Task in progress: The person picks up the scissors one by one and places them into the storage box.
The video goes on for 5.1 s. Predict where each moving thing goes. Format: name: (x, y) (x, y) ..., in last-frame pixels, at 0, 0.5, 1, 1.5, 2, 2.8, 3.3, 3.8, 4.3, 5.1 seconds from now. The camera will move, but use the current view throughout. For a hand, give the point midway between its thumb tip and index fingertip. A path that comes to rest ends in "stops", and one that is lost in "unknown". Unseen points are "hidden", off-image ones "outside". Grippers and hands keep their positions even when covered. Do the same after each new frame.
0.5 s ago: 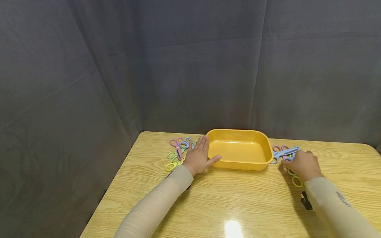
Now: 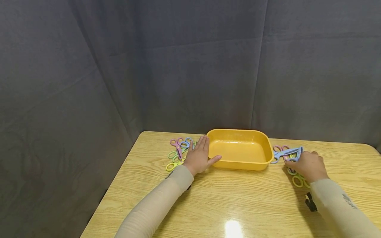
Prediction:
light blue craft scissors: (296, 155) (300, 154) (300, 150) (293, 146) (280, 143) (260, 143) (254, 145) (252, 148) stops
right hand: (288, 164) (290, 163) (290, 160) (284, 154) (274, 151) (257, 149) (252, 151) (251, 155) (250, 156) (248, 157)

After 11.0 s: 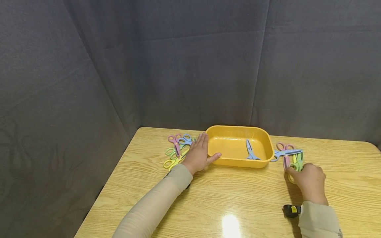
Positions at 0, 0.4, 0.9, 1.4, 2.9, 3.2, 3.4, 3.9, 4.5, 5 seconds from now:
light green craft scissors: (299, 163) (300, 163) (301, 163) (302, 163) (308, 153) (302, 150) (298, 149) (290, 147) (272, 147) (264, 149)
right hand: (289, 169) (289, 169) (291, 169) (295, 165) (300, 154) (294, 150) (290, 149) (282, 148) (268, 149) (261, 150)

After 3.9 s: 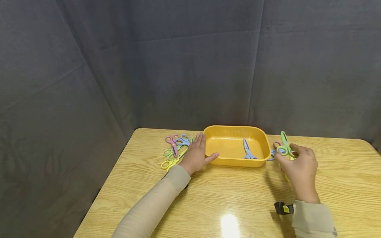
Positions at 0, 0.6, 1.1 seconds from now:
light green craft scissors: (286, 146) (269, 146) (262, 148)
right hand: (279, 147) (265, 148) (258, 149)

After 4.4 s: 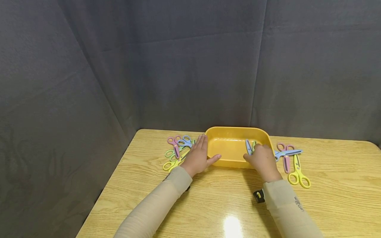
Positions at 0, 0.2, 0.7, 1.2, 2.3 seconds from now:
right hand: (247, 154) (247, 149) (248, 148) (253, 148) (285, 152)

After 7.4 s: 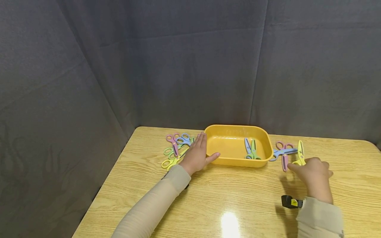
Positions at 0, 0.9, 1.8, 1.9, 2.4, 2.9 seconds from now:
yellow craft scissors: (301, 157) (289, 148) (267, 144) (265, 144) (258, 143) (252, 144)
right hand: (293, 160) (281, 153) (262, 149) (260, 149) (254, 148) (249, 148)

